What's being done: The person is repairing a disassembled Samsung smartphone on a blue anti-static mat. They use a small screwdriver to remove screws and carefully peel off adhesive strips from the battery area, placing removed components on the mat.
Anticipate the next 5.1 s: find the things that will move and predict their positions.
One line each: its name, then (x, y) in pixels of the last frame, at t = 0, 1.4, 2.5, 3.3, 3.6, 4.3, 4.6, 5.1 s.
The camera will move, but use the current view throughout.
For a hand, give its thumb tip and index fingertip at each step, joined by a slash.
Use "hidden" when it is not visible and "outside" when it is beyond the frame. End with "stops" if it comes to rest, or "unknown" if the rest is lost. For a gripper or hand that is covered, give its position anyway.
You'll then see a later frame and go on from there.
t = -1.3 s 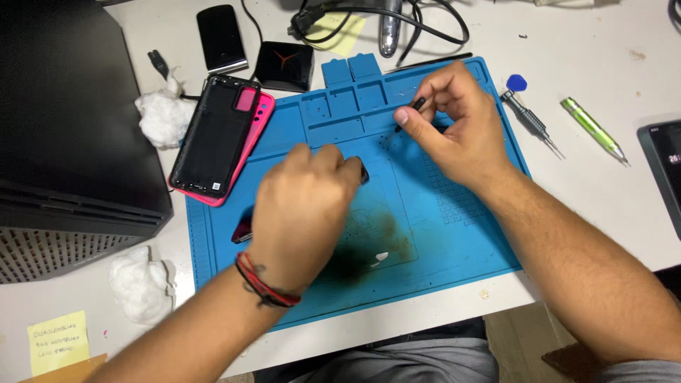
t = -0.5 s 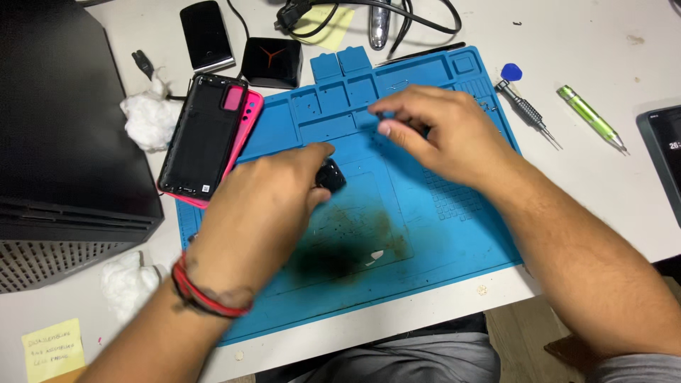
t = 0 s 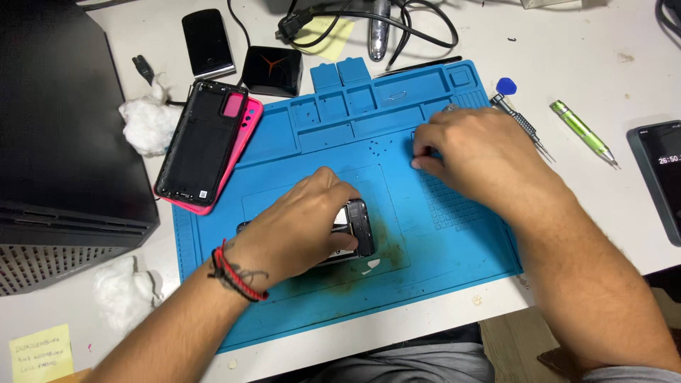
opened Samsung smartphone: (309, 236) (308, 235) (307, 234) (308, 218) stops
left hand: (352, 248)/(356, 205) (350, 257)/(341, 211) (351, 265)/(341, 211) (347, 245)/(336, 197) stops
right hand: (420, 165)/(424, 155) (366, 138)/(366, 130) (399, 125)/(394, 119) (400, 148)/(397, 142) (377, 190)/(372, 187) (366, 194)/(372, 191) (395, 188)/(368, 191) (386, 190)/(367, 194)

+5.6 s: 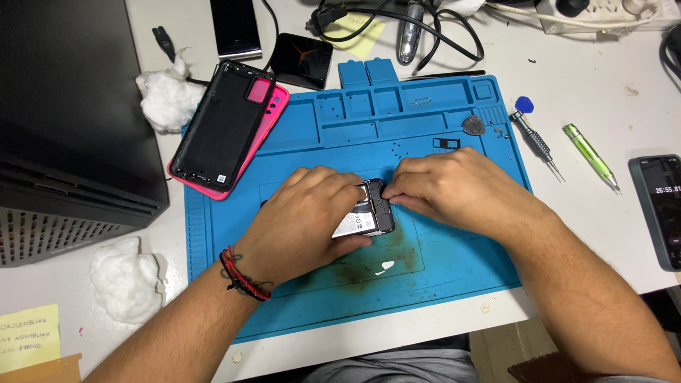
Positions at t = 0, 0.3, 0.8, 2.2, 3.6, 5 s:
small black screwdriver: hidden hidden hidden (401, 183) (396, 185) (387, 184)
left hand: (369, 245)/(363, 197) (365, 245)/(363, 199) (369, 240)/(375, 206) (373, 226)/(378, 203) (372, 224)/(376, 205) (375, 227)/(372, 206)
right hand: (392, 198)/(388, 193) (401, 189)/(403, 181) (438, 169)/(447, 163) (397, 187)/(400, 172) (393, 196)/(414, 182) (388, 197)/(403, 181)

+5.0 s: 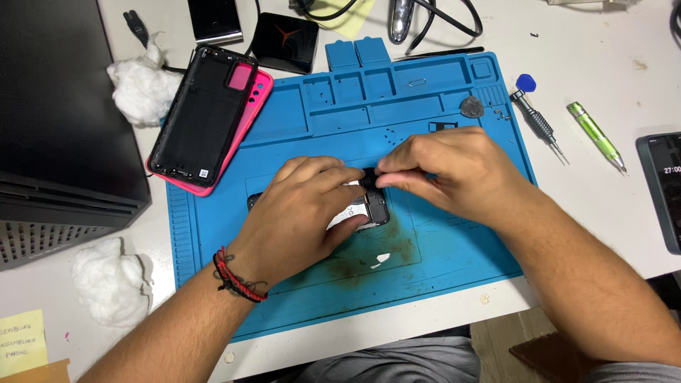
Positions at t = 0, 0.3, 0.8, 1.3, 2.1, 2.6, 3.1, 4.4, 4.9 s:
opened Samsung smartphone: (319, 209) (319, 209) (318, 209) (319, 207) (320, 208) (323, 207) (319, 207) (312, 173) (312, 218)
small black screwdriver: (378, 174) (387, 172) (380, 174) (381, 168) (375, 177) (411, 140) (422, 134) (436, 128) (422, 131)
left hand: (368, 219)/(365, 197) (366, 218)/(366, 194) (365, 218)/(364, 197) (365, 218)/(365, 196) (366, 219)/(363, 196) (371, 233)/(344, 168) (361, 229)/(332, 180) (334, 177)/(320, 152) (334, 204)/(341, 174)
right hand: (380, 188)/(396, 170) (396, 183)/(405, 166) (381, 192)/(398, 170) (383, 188)/(389, 155) (379, 193)/(393, 175) (399, 154)/(416, 121) (403, 141)/(422, 114) (402, 142)/(420, 112) (394, 149)/(403, 118)

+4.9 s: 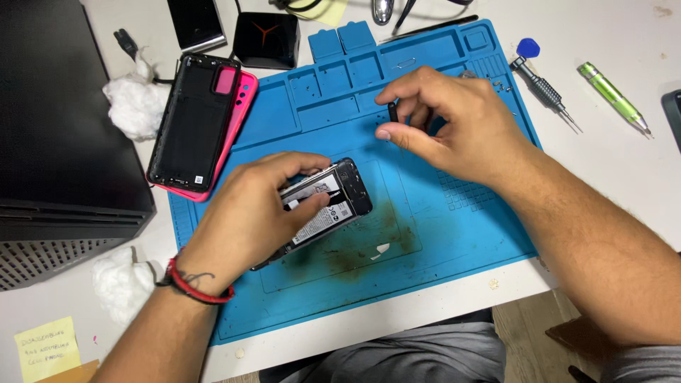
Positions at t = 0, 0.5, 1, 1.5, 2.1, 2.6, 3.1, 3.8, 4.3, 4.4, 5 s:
opened Samsung smartphone: (302, 213) (309, 204) (309, 204) (301, 197) (298, 203) stops
small black screwdriver: (393, 115) (425, 134) (413, 120) stops
left hand: (322, 198)/(328, 167) (348, 236)/(349, 168) (354, 230)/(350, 167) (346, 217)/(334, 159) (332, 171)/(338, 168) (335, 174)/(338, 181) (331, 172)/(340, 185) (328, 172)/(323, 176) (329, 173)/(325, 180) stops
right hand: (379, 135)/(384, 103) (405, 129)/(412, 107) (399, 125)/(399, 116) (396, 118)/(411, 110) (343, 161)/(338, 158) (332, 177)/(337, 166) (341, 171)/(346, 168) (363, 171)/(369, 168) (379, 161)/(386, 177) (388, 166)/(380, 178) (375, 172)/(380, 173)

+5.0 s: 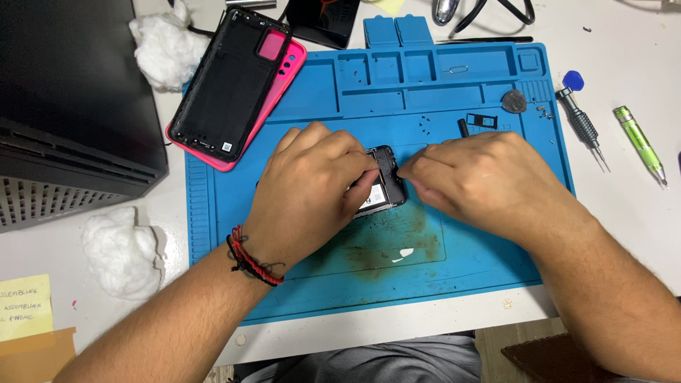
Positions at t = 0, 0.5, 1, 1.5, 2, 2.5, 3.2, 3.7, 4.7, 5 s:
small black screwdriver: (465, 131) (466, 137) (466, 142) (463, 124) (443, 151) (417, 153) (415, 153) (414, 155) (416, 161) (412, 162)
left hand: (376, 169)/(369, 174) (375, 172)/(367, 178) (429, 242)/(372, 227) (446, 356)/(452, 369) (446, 177)/(422, 154) (410, 176)/(405, 161) (408, 175)/(402, 167) (404, 176)/(401, 165) (407, 176)/(414, 172) (410, 180)/(406, 166)
right hand: (418, 174)/(421, 176) (451, 141)/(448, 129) (463, 148)/(482, 140) (469, 133)/(478, 124) (433, 164)/(437, 151) (411, 163)/(414, 150) (411, 163)/(416, 154) (421, 157)/(422, 137) (416, 175)/(433, 168) (399, 183)/(427, 170)

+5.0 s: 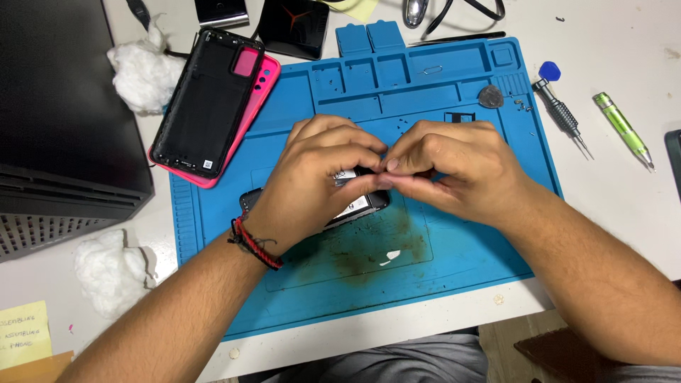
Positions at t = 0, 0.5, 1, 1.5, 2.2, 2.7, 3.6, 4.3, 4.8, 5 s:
opened Samsung smartphone: (316, 199) (316, 199) (316, 199) (318, 200) (310, 200) (318, 202) (299, 200) (313, 195) stops
small black screwdriver: (384, 169) (384, 167) (381, 169) (399, 152) (423, 128) (426, 125) hidden hidden hidden hidden
left hand: (388, 185)/(383, 172) (389, 191)/(389, 171) (381, 183)/(389, 179) (378, 204)/(357, 157) (356, 222)/(347, 171) (346, 183)/(352, 206) (328, 191)/(332, 148) (339, 221)/(336, 145) (352, 217)/(345, 151) (353, 217)/(346, 153)
right hand: (376, 190)/(400, 175) (384, 182)/(406, 169) (383, 179)/(399, 171) (374, 179)/(399, 160) (422, 121)/(455, 101) (423, 118)/(455, 101) (397, 197)/(377, 189) (388, 173)/(389, 166) (394, 172)/(379, 171) (394, 171)/(382, 177)

